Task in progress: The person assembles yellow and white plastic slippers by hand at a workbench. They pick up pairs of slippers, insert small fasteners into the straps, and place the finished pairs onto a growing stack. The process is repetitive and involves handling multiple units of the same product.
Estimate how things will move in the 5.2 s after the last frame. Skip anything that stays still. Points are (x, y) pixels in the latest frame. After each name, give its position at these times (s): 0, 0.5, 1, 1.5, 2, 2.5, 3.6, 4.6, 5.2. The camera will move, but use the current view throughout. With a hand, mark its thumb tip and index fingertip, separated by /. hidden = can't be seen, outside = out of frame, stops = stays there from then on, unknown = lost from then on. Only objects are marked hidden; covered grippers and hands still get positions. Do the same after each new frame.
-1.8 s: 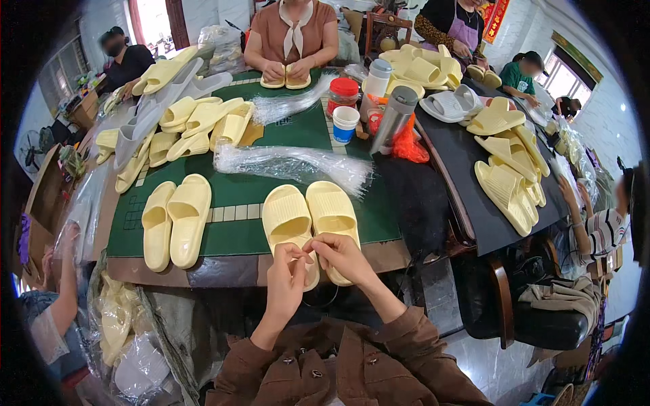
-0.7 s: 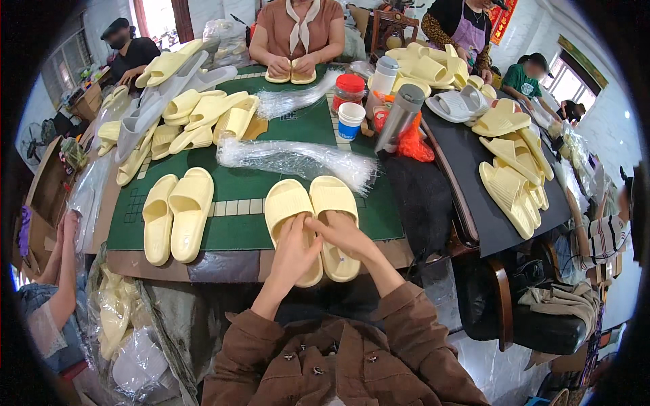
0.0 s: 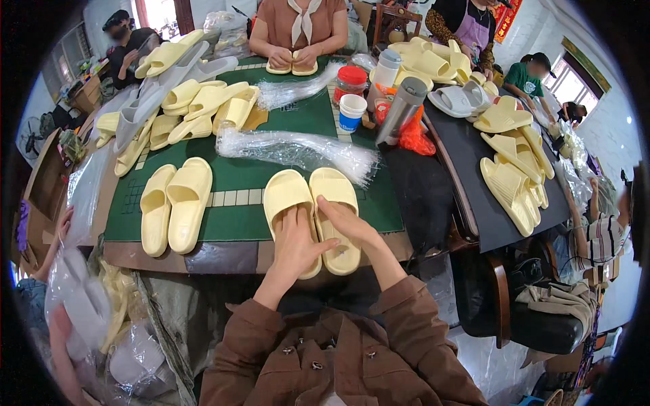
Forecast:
yellow slipper, left foot: (290, 213) (290, 214) (291, 214) (290, 213) (291, 213) (290, 213) (304, 230) stops
thin clear plastic fastener: hidden hidden hidden (338, 167) (310, 171) (311, 171) (290, 163) (303, 162) (304, 167)
left hand: (332, 240)/(303, 205) (322, 222)/(307, 215) (323, 213)/(309, 214) (327, 216)/(310, 213) (323, 213)/(310, 216) (322, 211)/(308, 212) (285, 175)/(283, 166) (292, 163)/(292, 165) (302, 166)/(300, 163)
right hand: (319, 197)/(318, 209) (317, 203)/(318, 219) (354, 205)/(349, 198) (343, 171)/(339, 165) (312, 171)/(314, 170) (313, 170)/(312, 171) (307, 168)/(298, 153) (316, 164)/(312, 152) (312, 169)/(310, 167)

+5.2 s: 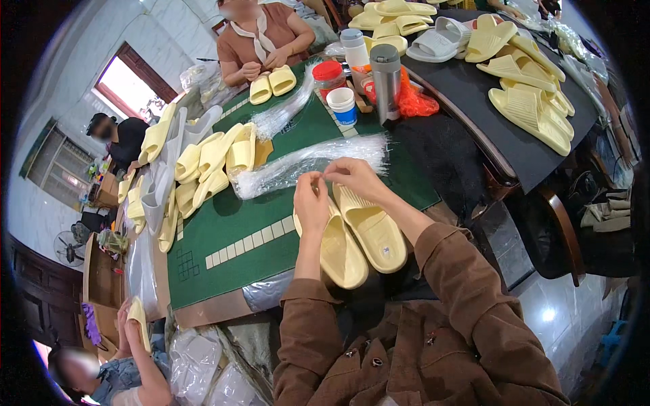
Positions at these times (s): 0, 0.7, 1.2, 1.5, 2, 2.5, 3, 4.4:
yellow slipper, left foot: (338, 242) (338, 242) (338, 242) (338, 242) (338, 242) (338, 242) (322, 230) (175, 284)
yellow slipper, right foot: (372, 226) (372, 226) (372, 226) (372, 226) (372, 226) (372, 226) (369, 220) (193, 267)
yellow slipper, left foot: (529, 119) (529, 119) (529, 119) (529, 119) (527, 114) (516, 127) (507, 142) (325, 238)
yellow slipper, right foot: hidden hidden hidden hidden (546, 105) (539, 115) (532, 128) (366, 212)
left hand: (319, 178)/(317, 176) (321, 180)/(320, 178) (327, 180)/(325, 177) (321, 178)/(324, 175) (320, 181)/(324, 178) (319, 182)/(323, 178) (370, 245)/(353, 225) (314, 254)/(306, 236)
right hand: (330, 177)/(328, 176) (335, 171)/(332, 162) (329, 175)/(329, 171) (347, 146)/(344, 149) (554, 109)/(551, 103) (524, 112)/(533, 113) (519, 127)/(530, 132) (350, 222)/(354, 213)

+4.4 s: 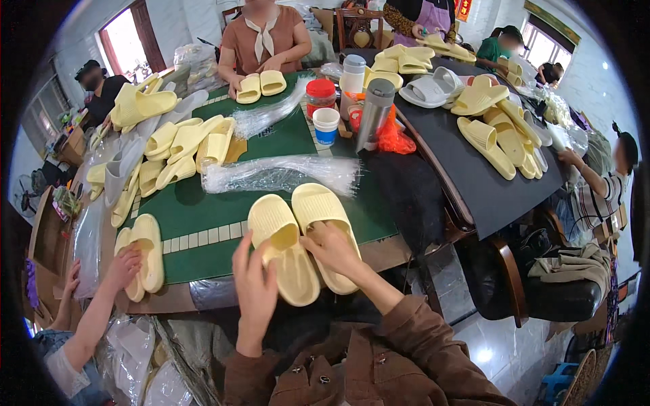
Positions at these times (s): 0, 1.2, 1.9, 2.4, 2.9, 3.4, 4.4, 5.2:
yellow slipper, right foot: (325, 231) (335, 242) (336, 240) (335, 241) (333, 241) (332, 228) stops
yellow slipper, left foot: (485, 146) (478, 149) (474, 181) (473, 166) (465, 176) stops
yellow slipper, right foot: (507, 138) (507, 138) (507, 138) (475, 137) (474, 157) stops
stack of clear plastic bags: hidden hidden hidden (539, 183) (539, 183) (539, 183) (532, 164) (79, 229)
left hand: (270, 262)/(265, 243) (329, 262)/(317, 235) (333, 260)/(319, 232) (330, 262)/(318, 234) (327, 263)/(319, 238) (437, 220)/(446, 196) (533, 218)/(562, 194) (101, 263)/(98, 236)
right hand: (308, 238)/(314, 230) (480, 154)/(482, 153) (490, 179)/(491, 172) (484, 154)/(484, 144) (490, 212)/(493, 197) (543, 247)/(536, 240) (557, 220)/(547, 189) (145, 220)/(149, 213)

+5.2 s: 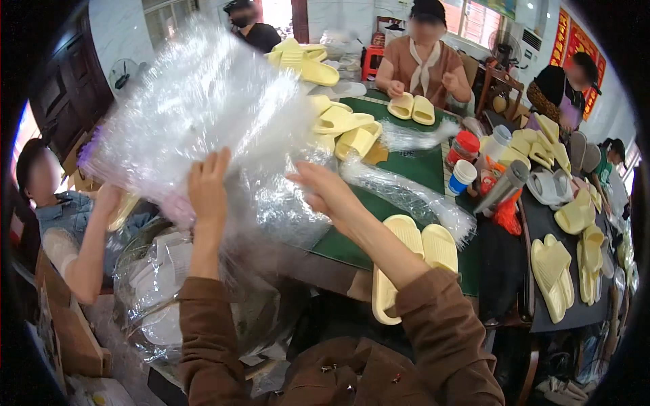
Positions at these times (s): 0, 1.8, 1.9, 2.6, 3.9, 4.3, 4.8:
yellow slipper, right foot: (441, 256) (441, 256) (441, 256) (441, 256) (441, 256) (441, 256) (443, 278)
stack of clear plastic bags: (208, 132) (248, 211) (250, 211) (245, 201) (225, 174) (228, 137) (228, 137)
left hand: (211, 174)/(224, 150) (172, 174)/(176, 148) (174, 176)/(177, 148) (222, 212)/(215, 213) (200, 191)/(190, 178) (309, 215)/(314, 192) (421, 277)/(435, 250)
right hand: (301, 168)/(298, 164) (299, 242)/(297, 222) (303, 252)/(299, 227) (292, 262)/(278, 250) (460, 288)/(464, 271) (476, 297)/(475, 290) (561, 283)/(568, 277)

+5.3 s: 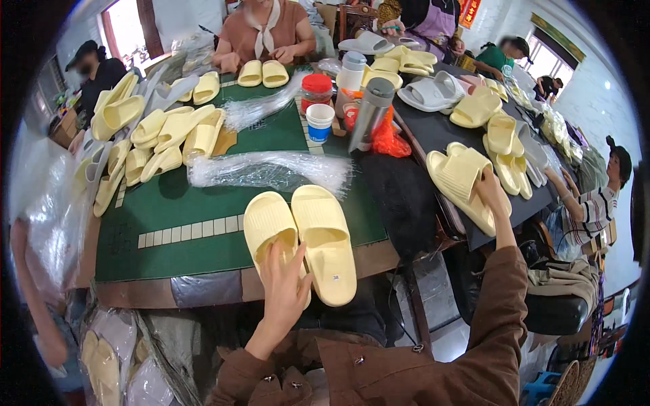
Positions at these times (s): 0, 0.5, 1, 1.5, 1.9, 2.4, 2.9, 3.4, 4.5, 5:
yellow slipper, left foot: (272, 242) (262, 252) (139, 249) (127, 252) (127, 252) (127, 252) (127, 252) (127, 252) hidden hidden
yellow slipper, right foot: (324, 243) (315, 252) (172, 242) (152, 239) (152, 239) (152, 239) (152, 239) (152, 239) hidden hidden
yellow slipper, left foot: (459, 189) (399, 251) (308, 266) (251, 241) (246, 233) (247, 233) (248, 232) (244, 234) (251, 232) (247, 238)
yellow slipper, right foot: (478, 175) (412, 209) (342, 234) (294, 237) (300, 244) stops
yellow slipper, left foot: (504, 168) (504, 168) (504, 168) (504, 168) (504, 168) (492, 182) (464, 208) (478, 193) (476, 208) (422, 284)
yellow slipper, right foot: (521, 175) (521, 175) (521, 175) (521, 175) (521, 175) (521, 175) (521, 175) (512, 175) (502, 197) (438, 250)
left hand: (310, 274)/(305, 244) (311, 270)/(298, 244) (165, 251)/(158, 237) (195, 239)/(189, 219) (288, 248)/(285, 217) unknown
right hand: (480, 177)/(483, 173) (412, 232)/(413, 213) (322, 247)/(336, 244) (282, 224)/(279, 237) (465, 196)/(451, 192) (492, 172)/(501, 173) (480, 207)/(483, 202) (502, 177)/(512, 169) (491, 193)/(495, 190) (430, 259)/(428, 242)

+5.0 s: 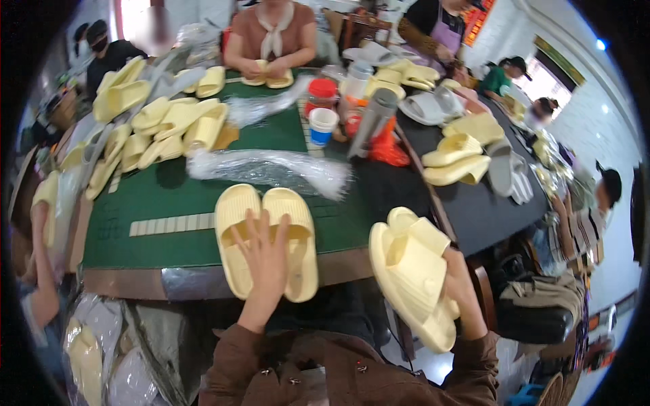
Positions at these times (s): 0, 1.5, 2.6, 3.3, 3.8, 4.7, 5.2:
yellow slipper, left foot: (239, 235) (99, 246) stops
yellow slipper, right foot: (290, 242) (121, 236) stops
yellow slipper, left foot: (409, 287) (251, 245) (260, 239) stops
yellow slipper, right foot: (427, 254) (301, 239) (307, 243) stops
thin black cable: hidden hidden (357, 290) (453, 240) (520, 241) (403, 340) hidden
left hand: (278, 243)/(283, 218) (243, 257)/(236, 227) (271, 278)/(273, 258) (266, 289)/(270, 272) (262, 288)/(268, 272) (263, 287)/(269, 273) (376, 326)/(392, 313)
right hand: (418, 263)/(416, 246) (295, 236)/(292, 229) (347, 262)/(351, 259) (477, 230)/(470, 232) (540, 242)/(534, 241) (478, 260)/(469, 260) (351, 279)/(354, 274)

